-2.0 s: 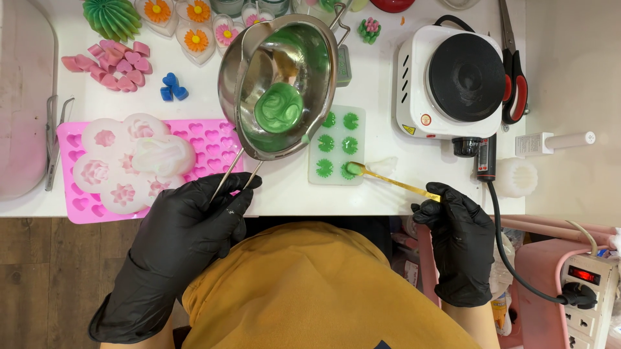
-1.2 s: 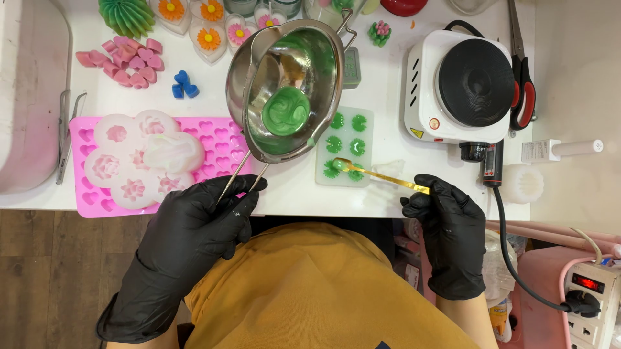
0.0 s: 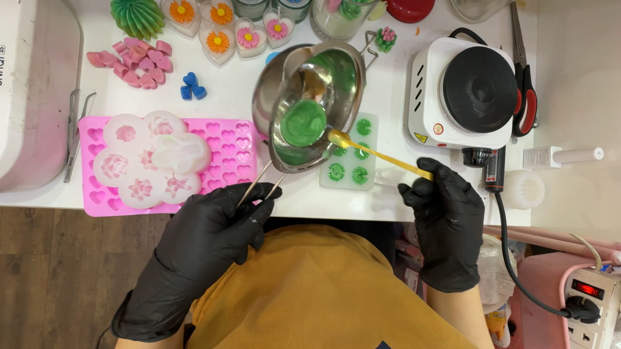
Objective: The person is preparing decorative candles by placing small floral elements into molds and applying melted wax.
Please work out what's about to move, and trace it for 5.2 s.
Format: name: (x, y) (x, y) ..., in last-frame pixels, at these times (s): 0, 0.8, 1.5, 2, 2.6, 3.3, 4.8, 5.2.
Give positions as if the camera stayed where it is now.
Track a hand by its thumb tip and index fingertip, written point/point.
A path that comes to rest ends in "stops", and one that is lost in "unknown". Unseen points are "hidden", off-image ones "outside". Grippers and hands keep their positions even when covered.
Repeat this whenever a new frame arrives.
steel melting pot with wire handle: (310, 105) (312, 107) (301, 99) (299, 98) (297, 98) (295, 96) (300, 100) (290, 92)
long gold spoon: (382, 156) (381, 158) (405, 168) (399, 174) (385, 182) (389, 162) (376, 148) (408, 150)
left hand: (270, 209)/(277, 190) (272, 209)/(279, 191) (264, 206)/(272, 187) (262, 205)/(270, 187) (262, 205)/(270, 187) (259, 204)/(267, 186) (263, 206)/(271, 189) (255, 205)/(263, 185)
right hand: (445, 176)/(427, 166) (443, 179)/(426, 167) (452, 190)/(443, 178) (454, 192)/(437, 181) (441, 196)/(427, 186) (443, 181)/(430, 169) (436, 172)/(422, 160) (460, 179)/(449, 166)

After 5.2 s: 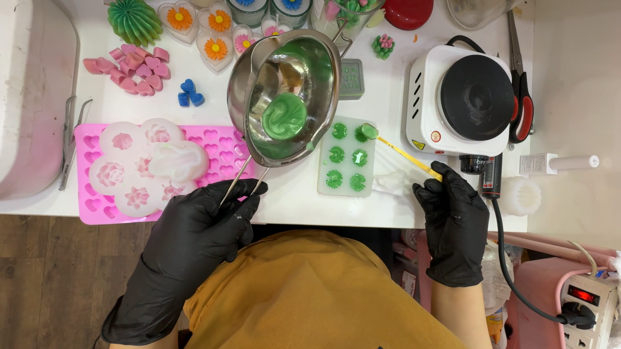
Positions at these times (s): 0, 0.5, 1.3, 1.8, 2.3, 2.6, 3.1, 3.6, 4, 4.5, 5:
steel melting pot with wire handle: (285, 97) (284, 98) (282, 96) (282, 96) (281, 99) (282, 98) (283, 101) (286, 102) (302, 109) (335, 137) (322, 137)
long gold spoon: (403, 153) (400, 154) (386, 147) (385, 147) (385, 166) (384, 170) (384, 176) (387, 174) (380, 146) (393, 144) (373, 140)
left hand: (250, 209)/(258, 188) (254, 206)/(258, 186) (252, 205)/(258, 185) (250, 206)/(257, 190) (248, 210)/(260, 189) (252, 207)/(258, 192) (253, 206)/(260, 189) (255, 206)/(260, 188) (261, 209)/(273, 195) (279, 226)/(290, 223) (263, 225)/(277, 221)
right hand: (453, 182)/(443, 169) (443, 182)/(436, 169) (435, 171)/(424, 160) (435, 173)/(425, 160) (437, 184)/(427, 173) (435, 194)/(427, 180) (434, 210)/(433, 195) (442, 196)/(433, 180) (450, 170)/(438, 154) (455, 142)/(446, 132) (435, 127)/(429, 115)

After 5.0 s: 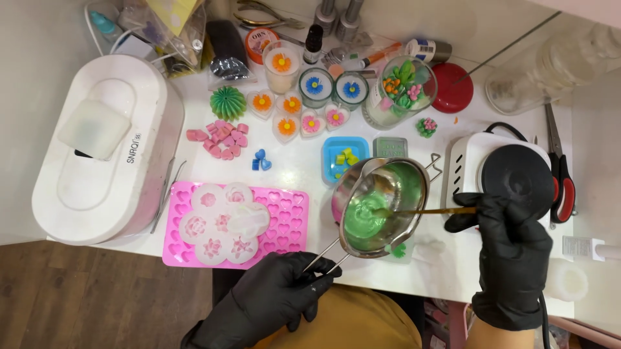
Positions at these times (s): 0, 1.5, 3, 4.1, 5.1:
steel melting pot with wire handle: (380, 207) (241, 122) (295, 145) (324, 160) (329, 165)
long gold spoon: (425, 211) (290, 162) (332, 179) (380, 177) (381, 176)
small translucent cactus mold: (246, 220) (246, 220) (345, 204) stops
left hand: (328, 282)/(336, 278) (214, 255)/(229, 234) (263, 255)/(279, 240) (284, 272)/(291, 233) (282, 262)/(287, 229)
right hand: (485, 208)/(479, 195) (327, 243)/(316, 223) (340, 225)/(348, 211) (419, 192)/(412, 176) (431, 198)/(424, 182)

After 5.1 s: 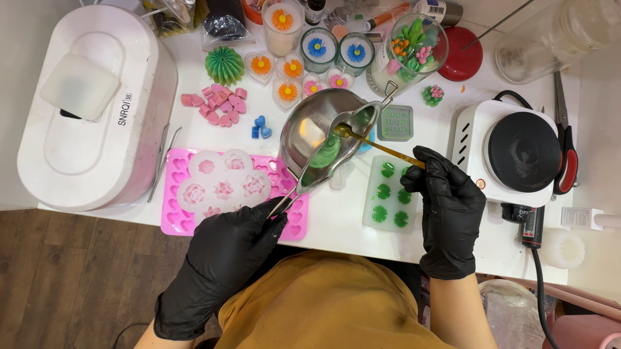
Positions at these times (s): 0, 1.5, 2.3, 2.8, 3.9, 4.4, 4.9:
steel melting pot with wire handle: (328, 136) (336, 139) (336, 139) (337, 139) (338, 137) (318, 121) (308, 108)
long gold spoon: (383, 148) (398, 152) (400, 153) (400, 152) (398, 149) (398, 139) (408, 134)
left hand: (279, 234)/(284, 201) (283, 232)/(291, 196) (284, 231)/(293, 194) (284, 235)/(293, 195) (281, 230)/(290, 198) (271, 210)/(282, 195) (264, 202)/(278, 193)
right hand: (434, 171)/(428, 155) (442, 173)/(437, 156) (443, 174)/(438, 157) (445, 174)/(439, 156) (443, 168)/(436, 152) (453, 166)/(442, 150) (475, 166)/(464, 148)

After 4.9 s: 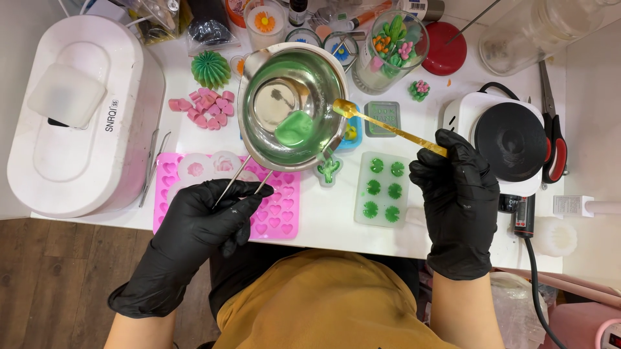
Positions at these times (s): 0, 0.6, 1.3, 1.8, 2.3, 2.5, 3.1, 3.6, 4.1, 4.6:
steel melting pot with wire handle: (293, 107) (298, 111) (317, 122) (300, 121) (281, 104) stops
long gold spoon: (393, 129) (390, 133) (369, 145) (374, 160) (387, 173) (387, 173) (388, 174) (387, 173) (382, 172) (381, 172)
left hand: (253, 201)/(268, 192) (257, 210)/(270, 197) (272, 234)/(277, 203) (262, 223)/(268, 191) (253, 210)/(255, 186) (250, 214)/(255, 187) (254, 211)/(255, 186) (250, 214)/(254, 189) stops
right hand: (458, 157)/(448, 140) (437, 147)/(429, 133) (413, 153)/(401, 141) (424, 166)/(409, 157) (428, 178)/(416, 170) (428, 178)/(417, 170) (427, 178)/(416, 170) (427, 178)/(415, 170) (421, 179)/(409, 169) (419, 178)/(407, 169)

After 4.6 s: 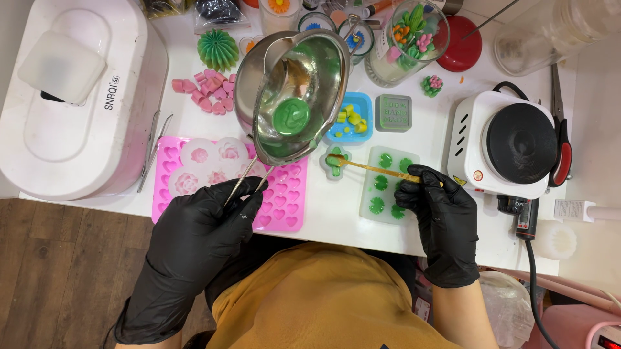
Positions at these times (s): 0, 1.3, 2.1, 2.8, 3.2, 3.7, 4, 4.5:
steel melting pot with wire handle: (293, 96) (294, 96) (298, 96) (297, 96) (293, 95) (293, 97) (293, 98) (305, 105)
long gold spoon: (389, 172) (396, 175) (396, 174) (394, 168) (393, 165) (392, 166) (394, 163) (381, 144)
right hand: (428, 180)/(416, 170) (437, 183)/(427, 173) (436, 183)/(426, 173) (435, 180)/(423, 169) (435, 176)/(422, 167) (435, 176)/(423, 167) (447, 176)/(428, 166) (441, 162)/(426, 146)

